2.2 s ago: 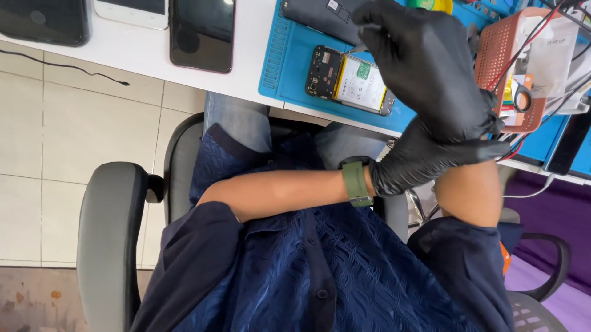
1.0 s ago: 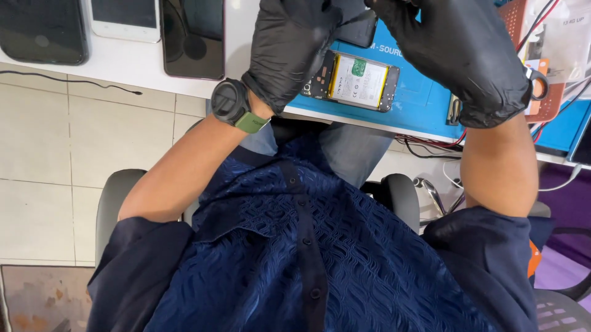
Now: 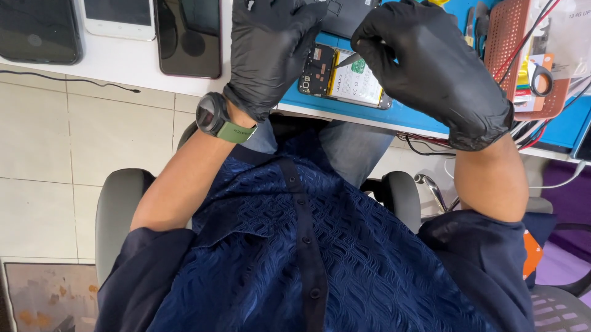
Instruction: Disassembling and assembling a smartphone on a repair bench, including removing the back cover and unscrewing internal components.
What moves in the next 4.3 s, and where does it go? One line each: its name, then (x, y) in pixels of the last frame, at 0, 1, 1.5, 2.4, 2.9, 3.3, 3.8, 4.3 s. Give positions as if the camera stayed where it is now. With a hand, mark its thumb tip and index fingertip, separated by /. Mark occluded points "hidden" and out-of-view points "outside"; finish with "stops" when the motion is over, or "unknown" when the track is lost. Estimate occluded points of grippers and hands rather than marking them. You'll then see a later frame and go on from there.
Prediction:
metal tweezers: (348, 61) hidden hidden (351, 81) (346, 82) (345, 80) (347, 76) (364, 32)
left hand: (318, 24)/(325, 4) (309, 52)/(319, 33) (334, 48)/(328, 36) (294, 32)/(302, 14) (308, 99)/(314, 86) (334, 144)/(342, 124) (328, 88)/(323, 62) (298, 27)/(299, 13)
right hand: (366, 41)/(358, 41) (350, 52)/(356, 37) unknown

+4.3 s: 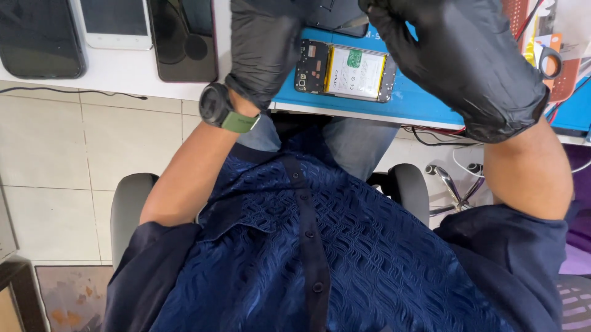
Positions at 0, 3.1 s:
left hand: (292, 21)/(291, 7) (333, 115)/(330, 79)

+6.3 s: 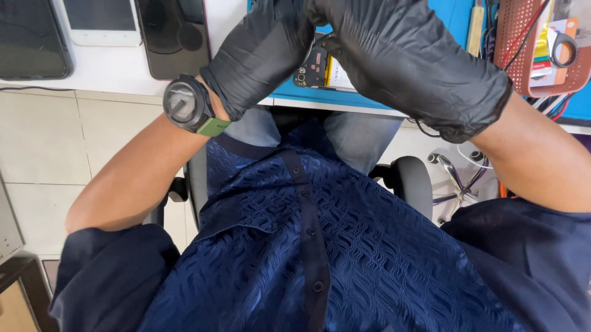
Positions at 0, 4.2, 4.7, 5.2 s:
left hand: (301, 18)/(318, 4) (293, 27)/(300, 11) (291, 17)/(288, 12) (287, 59)/(281, 53)
right hand: (318, 37)/(316, 23) (330, 22)/(336, 20) (322, 38)/(345, 52) (313, 48)/(319, 27)

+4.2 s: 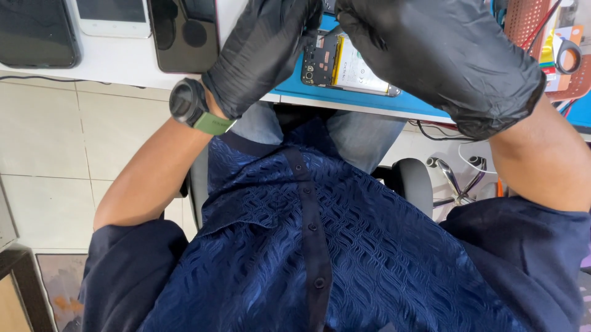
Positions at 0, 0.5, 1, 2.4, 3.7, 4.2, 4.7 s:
left hand: (305, 23)/(313, 6) (304, 12)/(302, 6) (297, 54)/(292, 48) (291, 28)/outside (296, 32)/(300, 22) unknown
right hand: (344, 18)/(349, 16) (335, 34)/(357, 49) (326, 43)/(332, 22) (316, 47)/(305, 25) (323, 38)/(348, 50) (320, 43)/(339, 57) (313, 42)/(346, 55)

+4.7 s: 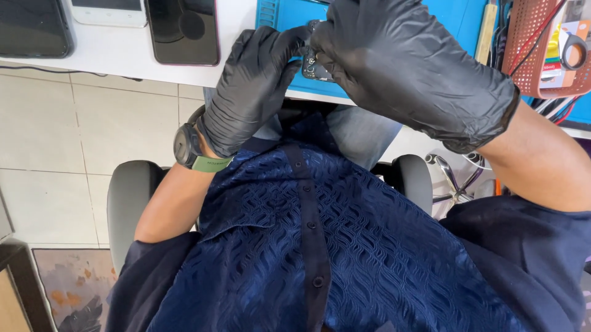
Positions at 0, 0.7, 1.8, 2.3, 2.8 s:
left hand: (291, 60)/(304, 31) (295, 66)/(300, 43) (303, 66)/(305, 40) (303, 66)/(306, 41) unknown
right hand: (317, 35)/(351, 48) (294, 67)/(325, 42) (339, 35)/(365, 57) (341, 33)/(366, 53) (329, 81)/(324, 52)

